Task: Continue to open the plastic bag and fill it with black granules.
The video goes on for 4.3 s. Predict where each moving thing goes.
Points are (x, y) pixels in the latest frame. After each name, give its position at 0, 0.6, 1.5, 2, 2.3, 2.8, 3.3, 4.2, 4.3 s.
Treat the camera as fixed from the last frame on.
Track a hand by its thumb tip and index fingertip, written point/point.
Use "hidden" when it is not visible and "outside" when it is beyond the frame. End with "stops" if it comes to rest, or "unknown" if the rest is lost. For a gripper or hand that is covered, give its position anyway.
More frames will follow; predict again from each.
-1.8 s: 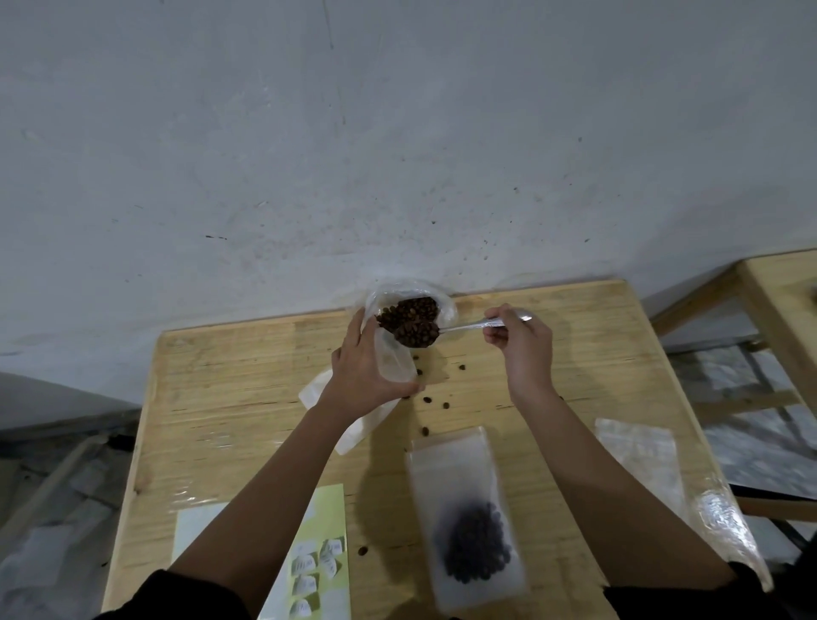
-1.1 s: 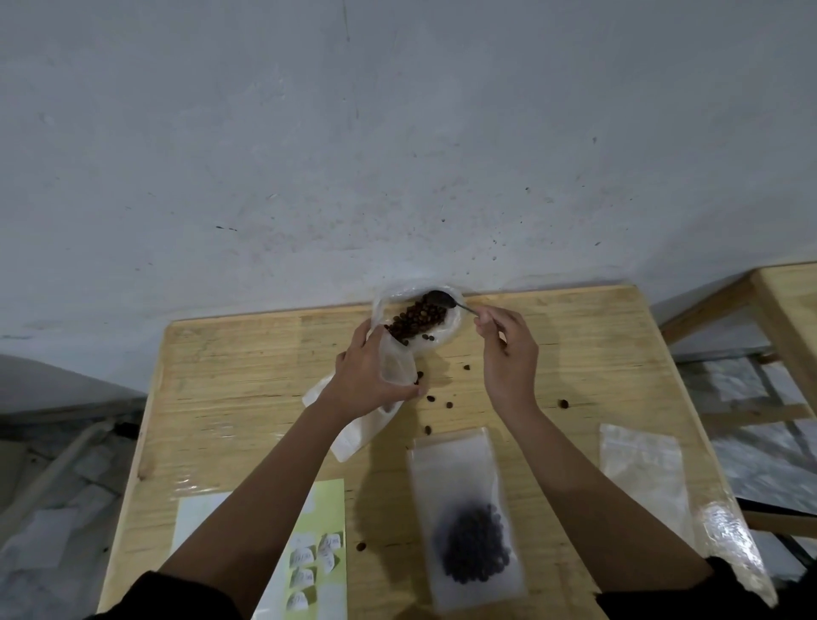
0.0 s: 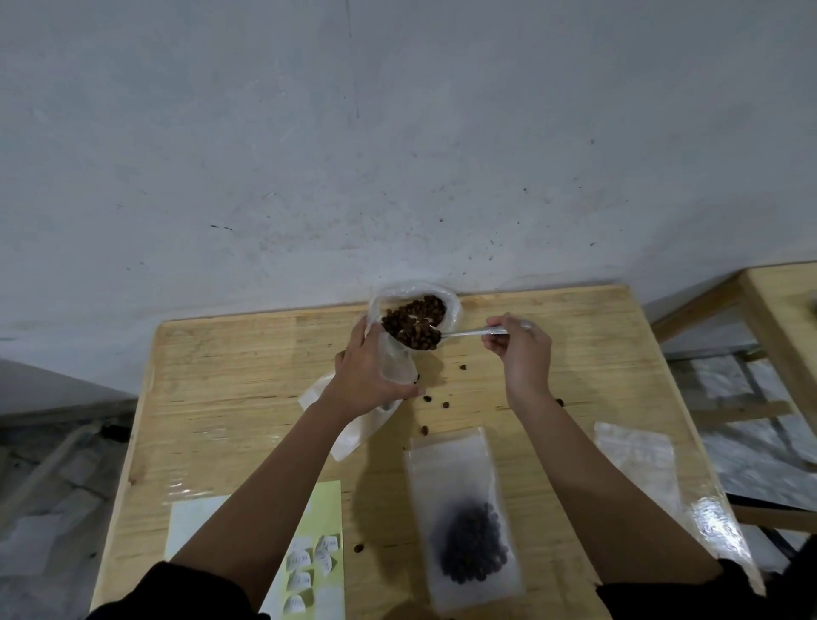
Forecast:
metal spoon: (457, 334) (455, 318) (450, 302) (428, 338) (435, 330) (437, 340) (447, 321) hidden hidden
frosted zip pouch: (359, 408) (354, 403) (359, 396) (359, 412) (358, 412) (360, 411) (355, 410) (336, 403) (331, 401)
left hand: (426, 387)/(382, 319) (422, 380)/(379, 316) (404, 354)/(371, 314) (413, 383)/(386, 319) (416, 388)/(385, 315) (429, 388)/(382, 318) (419, 393)/(375, 320) (394, 384)/(361, 312) (394, 383)/(359, 308)
right hand: (504, 319)/(488, 324) (489, 308)/(473, 307) (472, 311)/(459, 300) (459, 333)/(446, 335) (472, 325)/(456, 326) (474, 316)/(458, 324) (475, 327)/(465, 322) (369, 364)/(360, 365) (368, 364)/(360, 374)

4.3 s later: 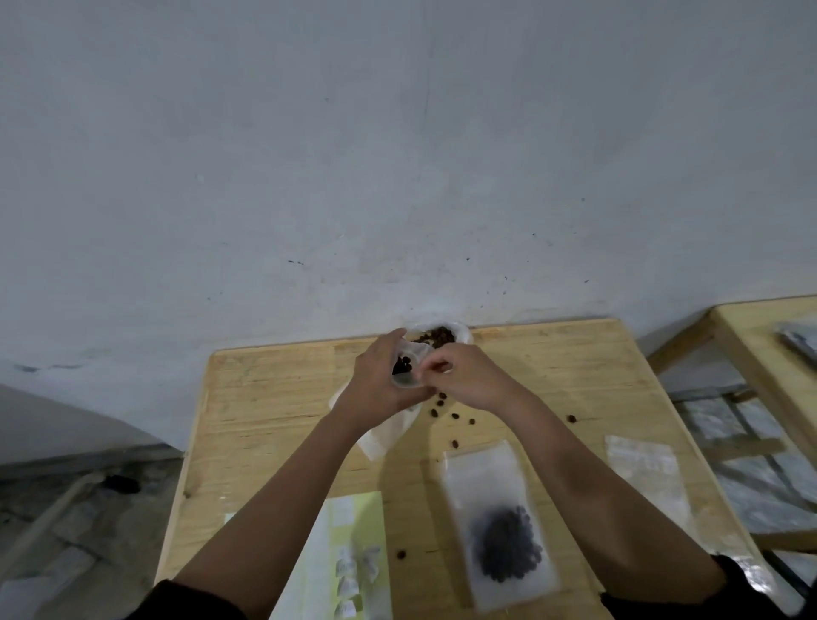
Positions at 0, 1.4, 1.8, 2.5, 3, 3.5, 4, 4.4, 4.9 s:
frosted zip pouch: (386, 403) (381, 356) (385, 351) (375, 346) (375, 351) (380, 353) (455, 355) (505, 444) (498, 522)
left hand: (438, 387)/(404, 327) (350, 281)/(356, 268) (384, 303)/(374, 275) (349, 299)/(354, 273) (377, 309)/(371, 283) (357, 306)/(369, 282) (434, 344)/(413, 286) (490, 428)/(454, 385) (489, 516)/(456, 478)
right hand: (419, 368)/(411, 378) (395, 289)/(403, 270) (394, 297)/(407, 287) (404, 305)/(403, 290) (392, 309)/(403, 294) (415, 310)/(413, 297) (494, 288)/(513, 269) (520, 430)/(529, 395) (512, 517)/(509, 478)

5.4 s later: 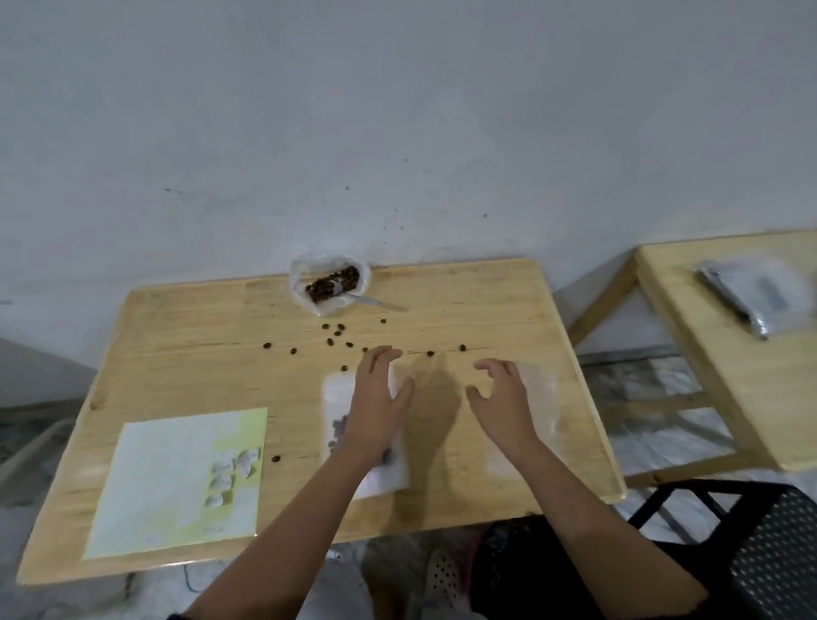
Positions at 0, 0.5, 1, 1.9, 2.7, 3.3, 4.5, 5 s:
frosted zip pouch: (529, 418) (524, 415) (528, 425) (417, 346) (235, 275) (248, 270) (281, 281) (230, 262)
left hand: (411, 373)/(402, 351) (513, 426)/(496, 392) (508, 428)/(501, 399) (383, 306)/(385, 298) (237, 266)/(243, 246) (257, 254)/(262, 239) (242, 272)/(246, 257) (258, 282)/(251, 221)
right hand: (469, 384)/(471, 364) (546, 432)/(553, 410) (545, 425)/(558, 407) (429, 314)/(424, 305) (238, 247)/(243, 245) (262, 231)/(257, 236) (278, 270)/(258, 267) (270, 247)/(252, 242)

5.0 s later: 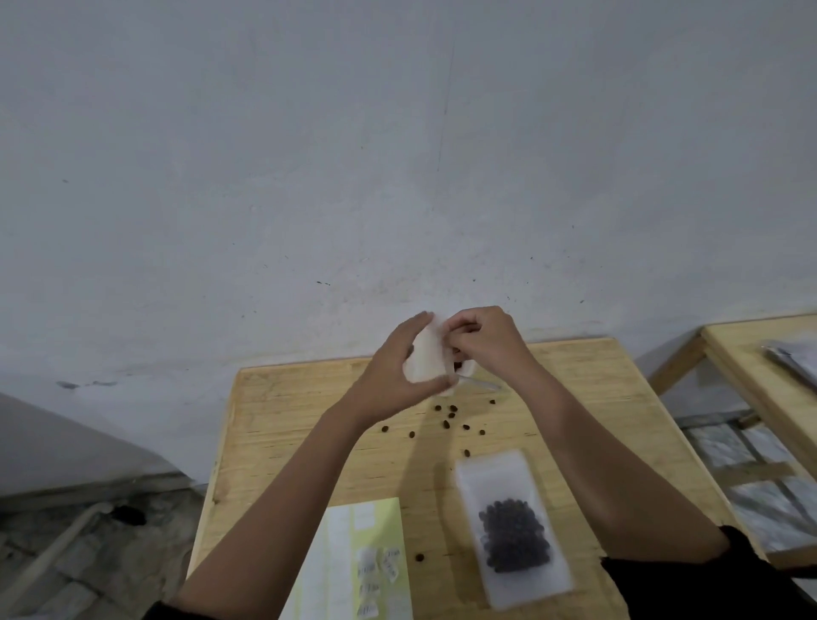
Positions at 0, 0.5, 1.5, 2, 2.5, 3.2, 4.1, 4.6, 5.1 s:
metal spoon: (472, 381) (472, 381) (472, 381) (465, 373) (459, 352) (461, 344) (463, 375) (471, 374) (477, 363)
frosted zip pouch: (430, 357) (431, 343) (396, 396) (407, 404) (406, 415) (400, 431) (408, 425) stops
left hand: (455, 375)/(433, 316) (458, 373)/(421, 299) (433, 394)/(404, 339) (450, 398)/(413, 351) (450, 391)/(414, 352) (444, 399)/(401, 370) (460, 410)/(415, 361) (463, 402)/(418, 360) (452, 416)/(416, 361)
right hand: (451, 340)/(440, 336) (452, 323)/(444, 318) (467, 346)/(462, 342) (479, 371)/(479, 368) (476, 342)/(466, 337) (477, 349)/(467, 340) (495, 371)/(486, 368) (501, 355)/(490, 359) (499, 362)/(490, 358)

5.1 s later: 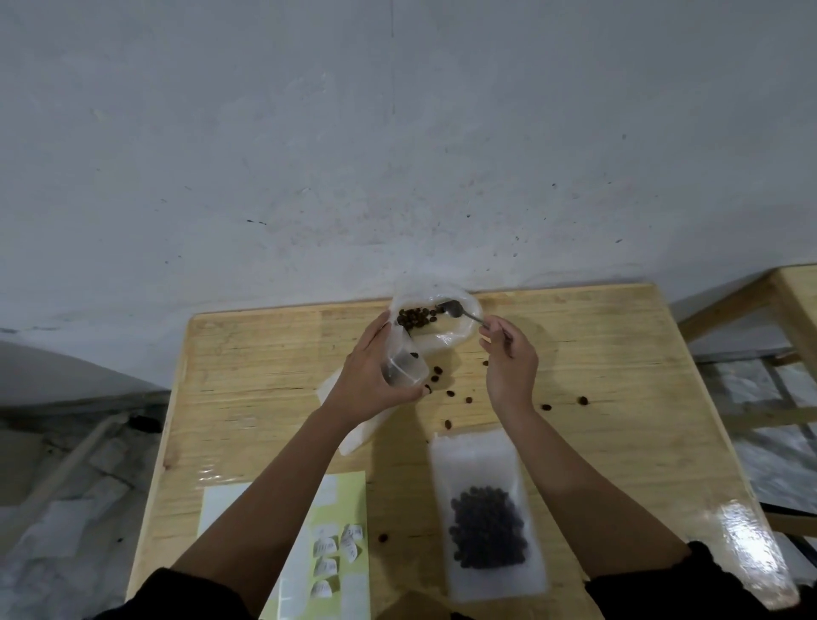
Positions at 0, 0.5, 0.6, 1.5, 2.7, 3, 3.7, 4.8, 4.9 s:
metal spoon: (471, 317) (446, 343) (447, 339) (476, 309) (443, 346) (449, 338) (463, 314) (519, 324) (517, 320)
frosted zip pouch: (375, 396) (377, 399) (376, 399) (369, 408) (375, 396) (361, 397) (360, 393) (358, 403) (364, 398)
left hand: (429, 391)/(391, 318) (431, 390)/(400, 318) (430, 388)/(392, 318) (428, 389)/(383, 328) (421, 381)/(398, 317) (415, 376)/(383, 315) (413, 368)/(379, 305) (412, 380)/(382, 321) (420, 375)/(386, 318)
right hand: (496, 324)/(486, 316) (470, 345)/(461, 342) (480, 341)/(469, 338) (502, 310)/(488, 303) (474, 357)/(464, 352) (486, 346)/(478, 343) (503, 307)/(489, 307) (556, 343)/(544, 337) (556, 338)/(543, 334)

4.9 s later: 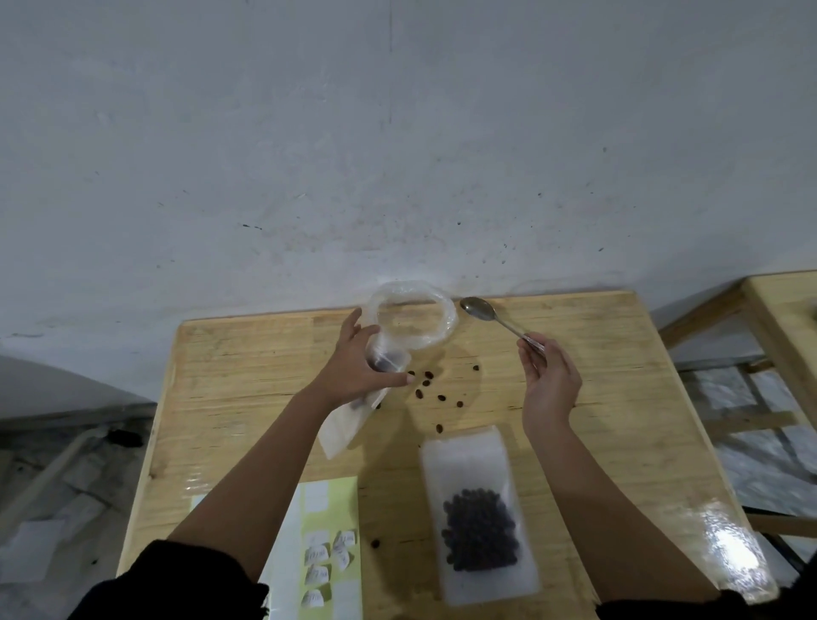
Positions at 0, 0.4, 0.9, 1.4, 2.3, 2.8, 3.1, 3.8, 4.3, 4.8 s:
metal spoon: (506, 325) (498, 313) (446, 330) (439, 346) (455, 335) (528, 329) (513, 335) (495, 332) (484, 318) hidden
frosted zip pouch: (356, 403) (354, 385) (358, 392) (364, 402) (365, 397) (365, 401) (366, 399) (362, 401) (354, 396) (347, 354)
left hand: (412, 378)/(378, 324) (400, 351)/(373, 325) (408, 364)/(387, 311) (417, 384)/(396, 321) (410, 360)/(372, 316) (412, 363)/(372, 318) (411, 362)/(371, 316) (406, 368)/(364, 316) (398, 366)/(348, 310) (345, 334)/(304, 283)
right hand: (543, 342)/(531, 337) (548, 326)/(533, 324) (483, 335)/(467, 331) (476, 353)/(460, 351) (506, 331)/(489, 335) (564, 350)/(557, 345) (524, 362)/(522, 348) (504, 371)/(497, 351) (458, 337)/(454, 326) (372, 298)/(365, 302)

